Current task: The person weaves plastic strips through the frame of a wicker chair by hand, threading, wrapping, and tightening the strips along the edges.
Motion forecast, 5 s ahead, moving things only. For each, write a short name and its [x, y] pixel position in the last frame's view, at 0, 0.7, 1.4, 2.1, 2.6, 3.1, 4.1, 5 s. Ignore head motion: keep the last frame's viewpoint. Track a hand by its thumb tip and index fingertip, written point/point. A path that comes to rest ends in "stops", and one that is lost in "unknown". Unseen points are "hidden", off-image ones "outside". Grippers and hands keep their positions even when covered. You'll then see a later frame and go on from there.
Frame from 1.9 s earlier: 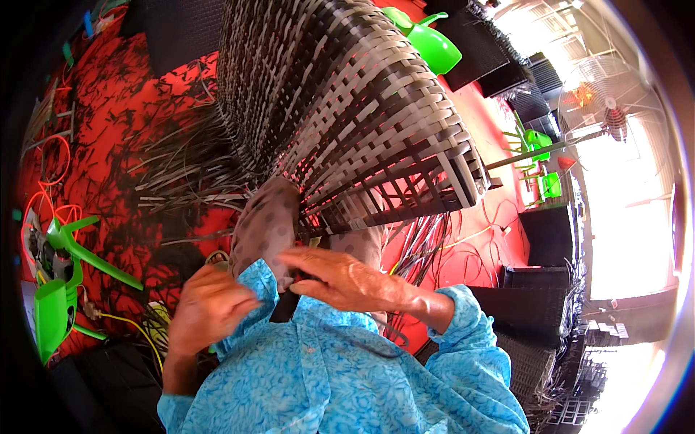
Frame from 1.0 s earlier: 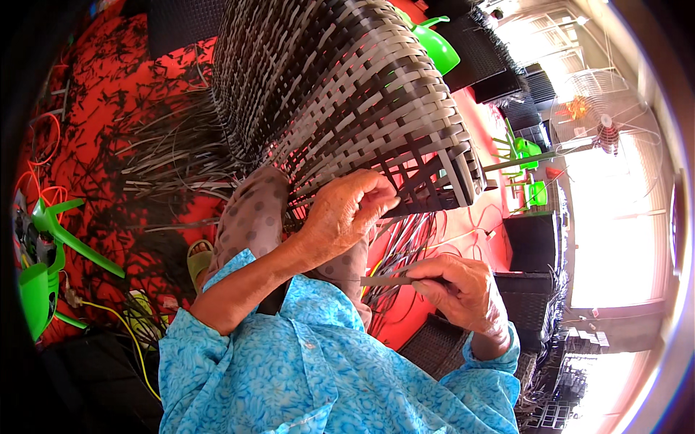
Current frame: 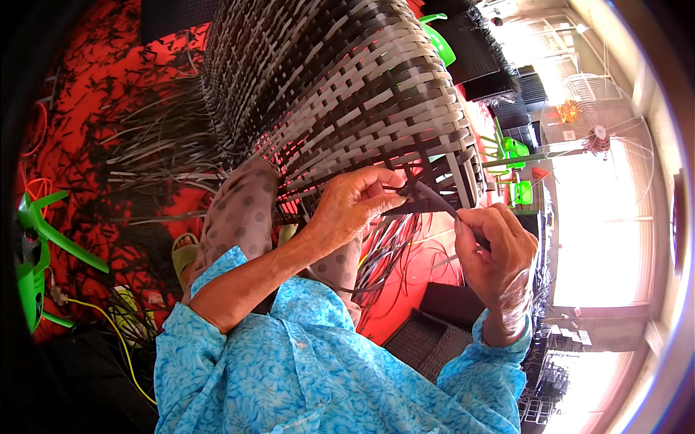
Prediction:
long gray-brown plastic strip: [437, 200] [441, 190] [438, 188] [442, 186] [445, 183] [446, 184] [419, 188] [423, 191]
left hand: [399, 200]/[399, 184] [396, 175]/[402, 170] [393, 172]/[399, 167] [398, 172]/[398, 169] [400, 175]/[406, 167] [400, 173]/[405, 165] [402, 178]/[403, 167] [405, 190]/[405, 164]
right hand: [463, 220]/[468, 215] [465, 202]/[471, 196] [464, 202]/[468, 196] [468, 201]/[471, 195] [469, 198]/[472, 192] [470, 200]/[474, 196] [463, 165]/[466, 164] [450, 163]/[453, 160]

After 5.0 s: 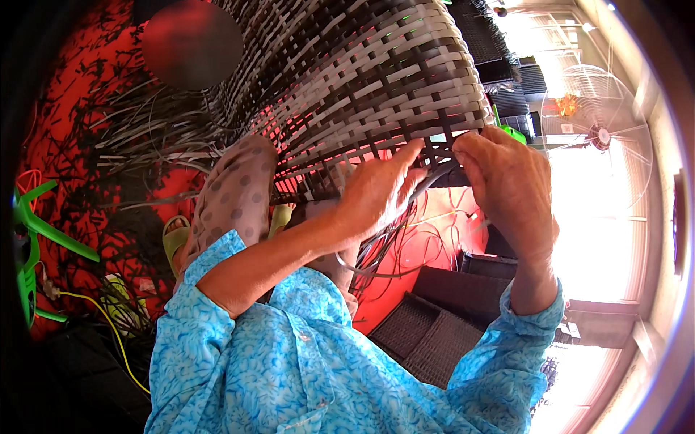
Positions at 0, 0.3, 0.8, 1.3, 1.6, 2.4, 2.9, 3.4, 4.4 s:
long gray-brown plastic strip: [434, 176] [424, 175] [436, 158] [432, 175] [446, 176] [478, 226] [438, 169] [448, 143] [436, 149]
left hand: [414, 174]/[415, 147] [413, 160]/[407, 157] [255, 132]/[255, 134] [105, 215]/[106, 215] [181, 185]/[179, 186] [374, 196]/[375, 177] [392, 184]/[397, 175] [391, 169]/[403, 157] [372, 171]/[366, 177]
right hand: [466, 150]/[469, 147] [462, 155]/[471, 146] [511, 209]/[517, 182] [489, 209]/[498, 198] [481, 220]/[501, 200] [390, 266]/[390, 253] [407, 205]/[410, 204] [414, 171]/[420, 171] [408, 202]/[409, 189]

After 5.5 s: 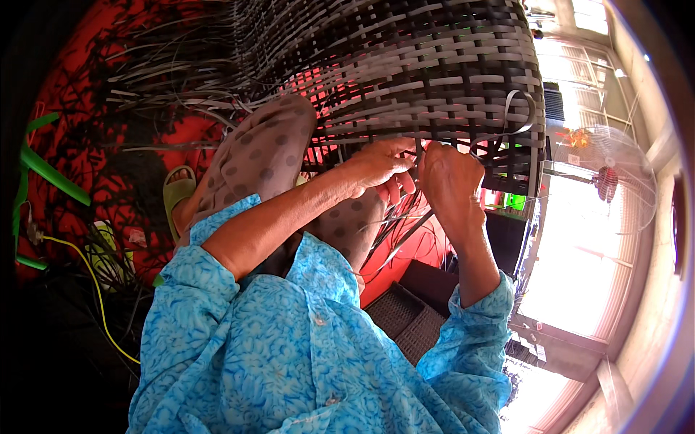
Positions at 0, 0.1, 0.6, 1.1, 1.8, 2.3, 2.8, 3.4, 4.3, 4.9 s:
woven wicker chair frame: [396, 71] [396, 71] [396, 71] [396, 71] [396, 71] [396, 71] [398, 78] [399, 75] [380, 55] [375, 30]
long gray-brown plastic strip: [489, 137] [488, 138] [496, 160] [495, 160] [485, 164] [394, 157] [235, 145] [232, 147] [289, 150] [362, 159]
left hand: [412, 156]/[415, 149] [412, 153]/[416, 151] [383, 161]/[377, 165] [375, 154]/[377, 157] [380, 154]/[386, 153] [358, 147]/[350, 150] [86, 185]/[82, 185] [323, 154]/[318, 137] [418, 140]/[437, 112] [488, 159]/[525, 140]
right hand: [427, 149]/[434, 157] [427, 151]/[434, 157] [416, 165]/[408, 147] [396, 161]/[405, 159] [392, 158]/[394, 159] [420, 170]/[423, 143] [550, 193]/[558, 168] [533, 201]/[543, 165] [537, 197]/[547, 174] [529, 171]/[540, 143]

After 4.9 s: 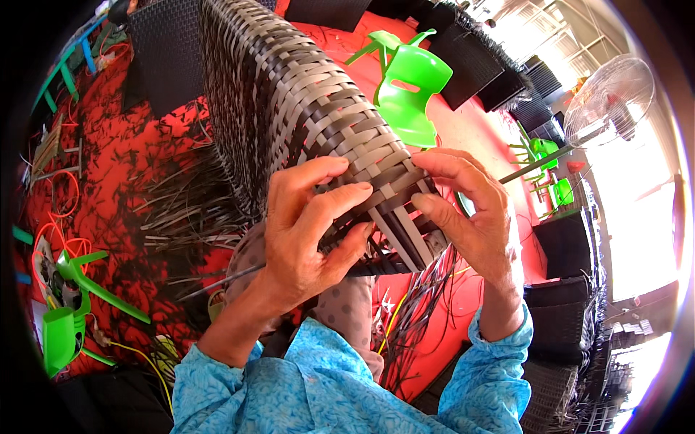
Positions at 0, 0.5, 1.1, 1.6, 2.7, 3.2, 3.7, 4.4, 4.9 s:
woven wicker chair frame: [309, 130] [308, 132] [310, 137] [336, 151] hidden hidden [341, 169] [338, 155] [343, 180]
long gray-brown plastic strip: [223, 282] [223, 282] [223, 282] [223, 282] [236, 248] [248, 265] hidden hidden hidden
left hand: [359, 223]/[364, 185] [351, 229]/[360, 193] [357, 227]/[365, 181] [361, 223]/[350, 174] [283, 256]/[283, 244] [278, 275]/[278, 272] [304, 258]/[293, 226] [299, 235]/[287, 202] [302, 210]/[288, 166]
right hand: [416, 203]/[418, 161] [457, 178]/[433, 149] [430, 224]/[435, 143] [423, 214]/[437, 142] unknown

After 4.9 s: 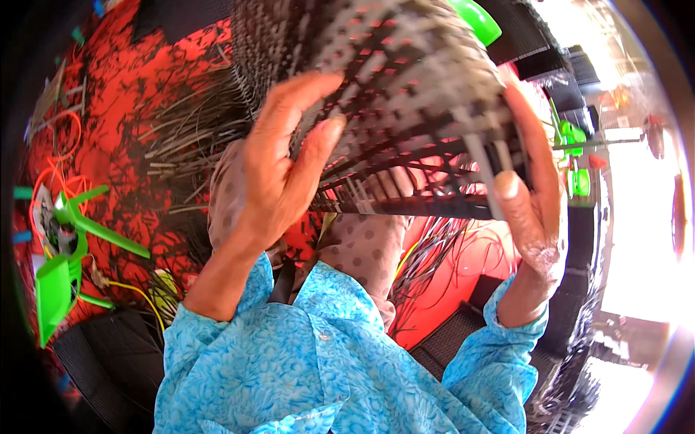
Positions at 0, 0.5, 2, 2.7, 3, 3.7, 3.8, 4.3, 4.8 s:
woven wicker chair frame: [386, 109] [493, 158] [286, 91] [307, 81] [295, 75] [349, 44] [344, 30] [316, 66] [297, 69]
long gray-brown plastic strip: hidden hidden [346, 242] [355, 236] [385, 235] [419, 198] [333, 211] [439, 170] [380, 213]
left hand: [346, 133]/[335, 78] [492, 286]/[464, 122] [313, 281]/[332, 205] [311, 286]/[318, 208] [313, 284]/[319, 198] [406, 237]/[428, 163] [411, 244]/[425, 177] [392, 301]/[352, 249] [368, 314]/[316, 267]
right hand: [505, 171]/[513, 89] [509, 159]/[486, 124] [321, 233]/[271, 220] [350, 207]/[335, 213] [386, 195]/[369, 208] [544, 242]/[498, 206] [524, 253]/[479, 213] [475, 120]/[475, 112] [474, 170]/[467, 176]

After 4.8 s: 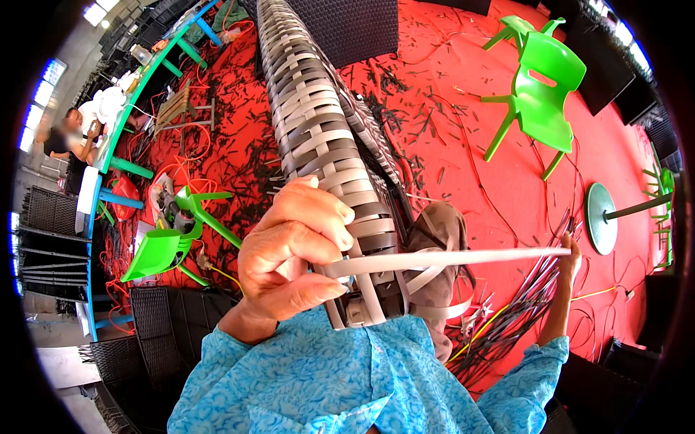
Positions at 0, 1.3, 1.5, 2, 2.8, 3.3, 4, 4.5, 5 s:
woven wicker chair frame: [328, 152] [327, 159] [329, 162] [346, 154] [316, 149] [313, 149] [310, 152] [308, 157] [301, 154]
long gray-brown plastic strip: [440, 258] [404, 301] [398, 292] [410, 223] [370, 374] [370, 379] [319, 410] [319, 419] [321, 420]
left hand: [347, 299]/[333, 264] [320, 289]/[317, 267] [312, 285]/[314, 263] [321, 271]/[319, 249] [312, 288]/[309, 268] [312, 290]/[302, 258] [325, 271]/[312, 241] [325, 268]/[312, 239] [325, 253]/[319, 239]
right hand: [567, 231]/[561, 237] [537, 326]/[535, 320] [540, 330]/[539, 325] [556, 230]/[554, 218] [375, 229]/[344, 210] [363, 208]/[332, 203] [372, 209]/[337, 200] [363, 226]/[336, 202] [372, 223]/[339, 198]

